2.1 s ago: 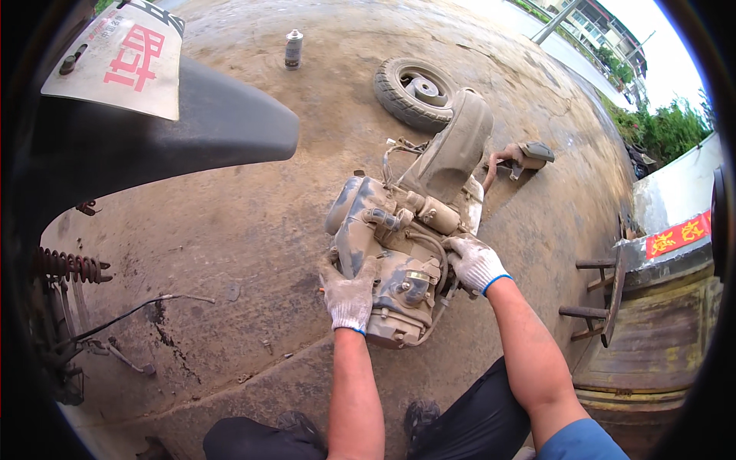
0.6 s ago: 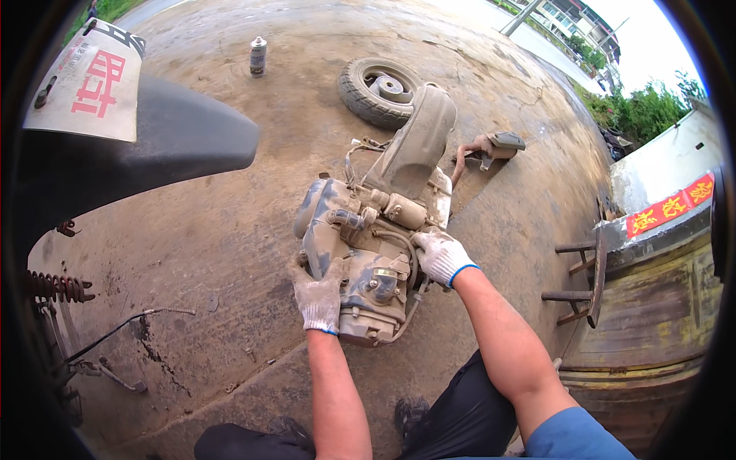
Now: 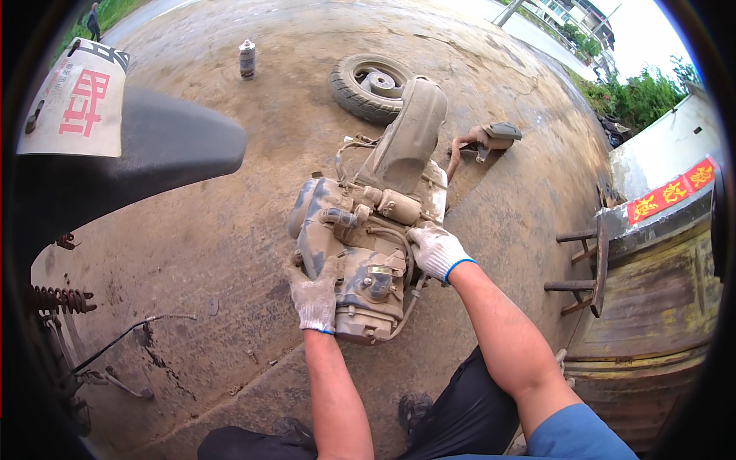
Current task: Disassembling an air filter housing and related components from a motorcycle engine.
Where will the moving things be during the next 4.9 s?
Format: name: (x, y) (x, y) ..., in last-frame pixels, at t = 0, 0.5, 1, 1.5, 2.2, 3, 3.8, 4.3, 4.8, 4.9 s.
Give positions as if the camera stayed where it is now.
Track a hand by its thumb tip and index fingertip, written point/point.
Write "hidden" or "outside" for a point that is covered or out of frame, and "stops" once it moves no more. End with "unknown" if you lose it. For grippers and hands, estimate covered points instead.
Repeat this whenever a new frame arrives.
dusty scooter engine with fender: (368, 224) (374, 218) (379, 226) (346, 246) (381, 234) (397, 223) (387, 229) (387, 226) (413, 224) (407, 220)
engine wiring harness with connectors: (342, 155) (342, 155) (342, 155) (342, 155) (311, 226) (367, 271) (277, 235) (274, 203) (309, 208) (307, 206)
left hand: (329, 261)/(301, 254) (326, 258)/(300, 253) (325, 276)/(317, 272) (485, 330)/(478, 311) (347, 246)/(343, 251) (380, 271)/(376, 267) (307, 230)/(292, 228) (291, 203)/(286, 200) (319, 212)/(306, 201) (320, 200)/(310, 191)
right hand: (416, 244)/(412, 241) (414, 247)/(411, 242) (391, 317)/(381, 291) (437, 279)/(431, 277) (441, 246)/(453, 241) (456, 223)/(460, 221) (424, 320)/(426, 275) (420, 301)/(417, 269) (427, 301)/(431, 272) (411, 304)/(421, 267)

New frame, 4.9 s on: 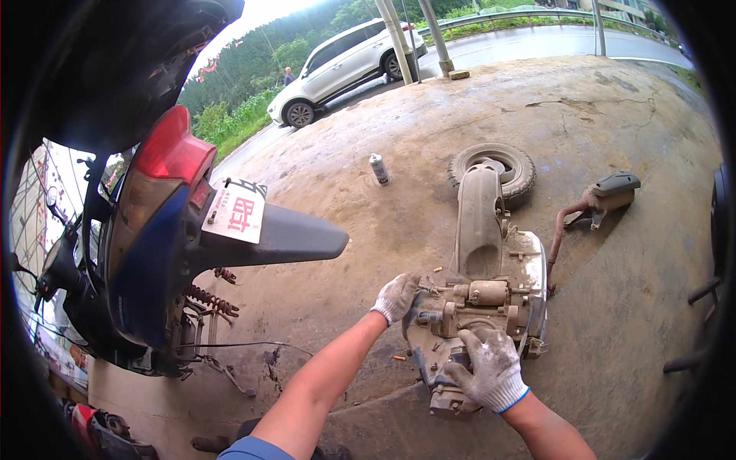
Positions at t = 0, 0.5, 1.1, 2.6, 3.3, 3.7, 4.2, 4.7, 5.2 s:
dusty scooter engine with fender: (481, 299) (480, 300) (449, 320) (454, 328) (455, 331) (453, 322) (467, 313) (468, 310) (458, 311)
engine wiring harness with connectors: (420, 287) (435, 287) (412, 311) stops
left hand: (417, 282)/(416, 274) (428, 286)/(426, 290) (370, 377)/(370, 361) (246, 413)/(249, 417) (237, 372)/(240, 372) (251, 365)/(256, 363) (270, 367)/(274, 368) (295, 362)/(295, 361) (336, 380)/(339, 377)
right hand: (451, 369)/(467, 338) (449, 365)/(454, 354) (483, 370)/(485, 360) (484, 353)/(489, 345) (486, 355)/(490, 347) (467, 361)/(475, 357) (449, 366)/(463, 361) stops

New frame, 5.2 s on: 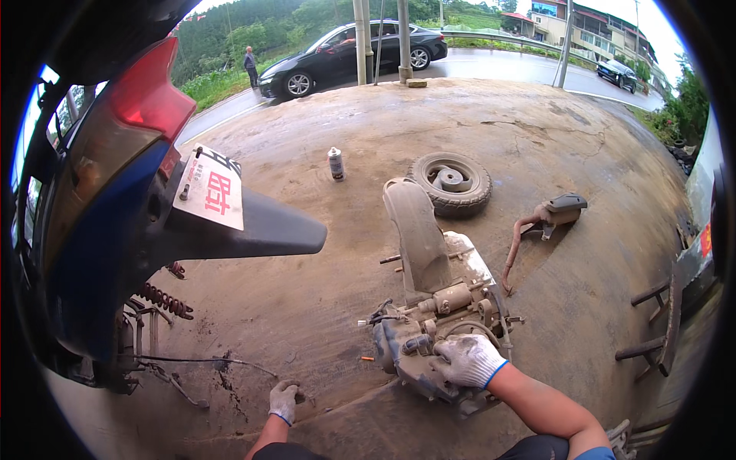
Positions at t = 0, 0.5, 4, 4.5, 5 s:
dusty scooter engine with fender: (437, 310) (441, 312) (478, 285) (450, 323) (453, 307)
left hand: (294, 387)/(297, 383) (357, 389)/(358, 385) outside outside (274, 443)/(282, 435)
right hand: (432, 364)/(444, 357) (441, 367)/(447, 357) (510, 304)/(509, 299) (448, 331)/(458, 316) (265, 434)/(259, 424)

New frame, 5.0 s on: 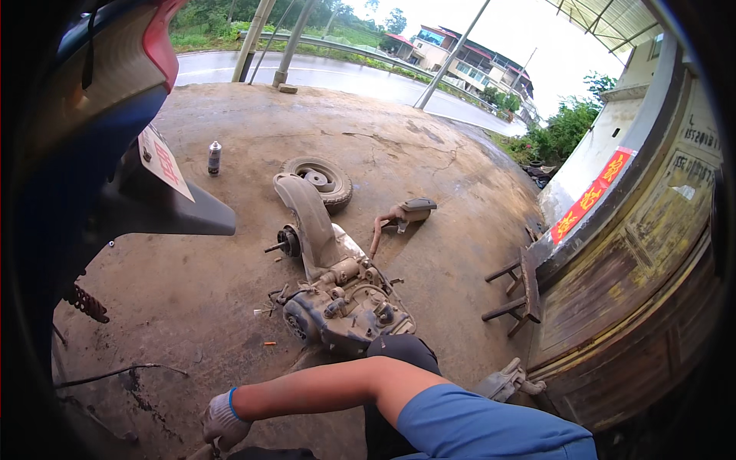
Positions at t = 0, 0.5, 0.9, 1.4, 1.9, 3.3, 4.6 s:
blue cordless impact wrench: outside outside outside outside outside (278, 377) (283, 331)
short chrome socket: hidden outside hidden outside (213, 443) (308, 344) (298, 297)
engine wiring harness with connectors: (279, 297) hidden hidden hidden hidden (291, 296) (342, 241)
left hand: (225, 455)/(225, 443) outside unknown
right hand: (221, 442)/(208, 434) (230, 426)/(232, 421) outside outside (214, 439)/(209, 440) (308, 315)/(304, 306) (348, 290)/(344, 293)

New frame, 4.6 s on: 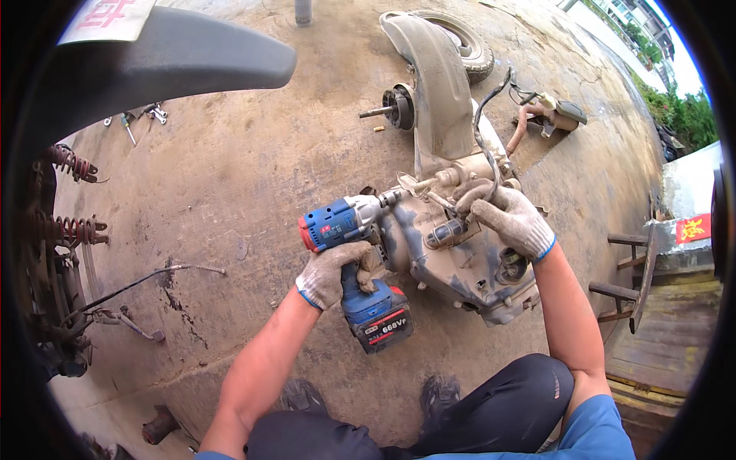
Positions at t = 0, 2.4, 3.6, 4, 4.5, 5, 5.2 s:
blue cordless impact wrench: (351, 253) (287, 212) (231, 275) stops
short chrome socket: (391, 198) hidden (366, 335) (348, 341) hidden hidden hidden
long chrome socket extension: hidden hidden hidden (312, 346) (333, 360) (327, 356) (303, 329)
engine wiring harness with connectors: (481, 127) hidden hidden (463, 160) stops
left hand: (371, 247)/(376, 239) (272, 259)/(263, 248) (224, 411)/(219, 407) (300, 371)/(292, 353) (335, 375)/(320, 358) (335, 366)/(323, 350) (294, 347)/(269, 324)
right hand: (472, 210)/(463, 211) (319, 205)/(311, 193) (350, 361)/(344, 339) (334, 367)/(335, 337) (350, 364)/(355, 342) (337, 360)/(342, 347) (343, 322)/(337, 302)

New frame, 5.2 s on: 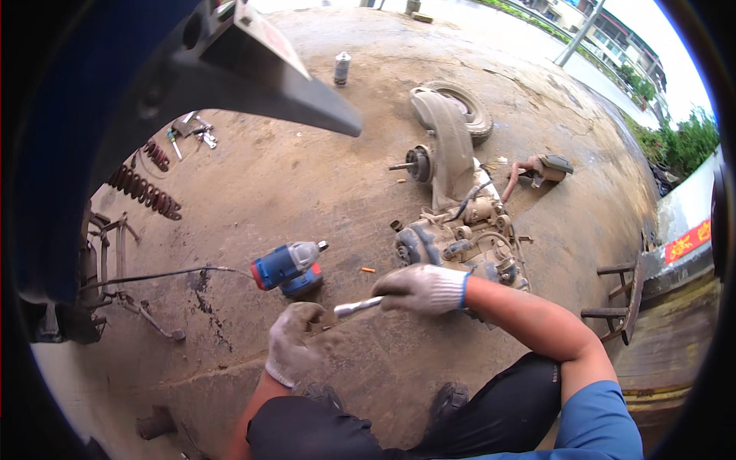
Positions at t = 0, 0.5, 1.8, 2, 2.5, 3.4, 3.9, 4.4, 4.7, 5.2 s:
dusty scooter engine with fender: (460, 224) (460, 224) (467, 237) (464, 237) (463, 241) (461, 243) (460, 245) (461, 236) (460, 232) (457, 239)
blue cordless impact wrench: (290, 269) (296, 273) (343, 264) (350, 253) (351, 242) (349, 241) (349, 242) (354, 226) (358, 220) (335, 241)
long chrome socket extension: (359, 306) (366, 242) (392, 221) (397, 221) (399, 218) (399, 216) (396, 217) (402, 205) (404, 202) (379, 204)
left hand: (342, 330)/(325, 308) (324, 280)/(323, 255) (352, 249)/(347, 258) (359, 243)/(352, 251) (366, 244)/(359, 243) (363, 240)/(356, 239) (362, 240)/(357, 245) (365, 228)/(359, 227) (369, 221)/(364, 219) (351, 238)/(346, 235)
right hand: (387, 305)/(380, 295) (388, 246)/(385, 235) (498, 284)/(503, 261) (494, 285)/(500, 260) (491, 289)/(499, 263) (513, 257)/(511, 250) (515, 259)/(510, 254) (509, 263)/(505, 258) (503, 260)/(501, 259) (495, 268)/(500, 261)

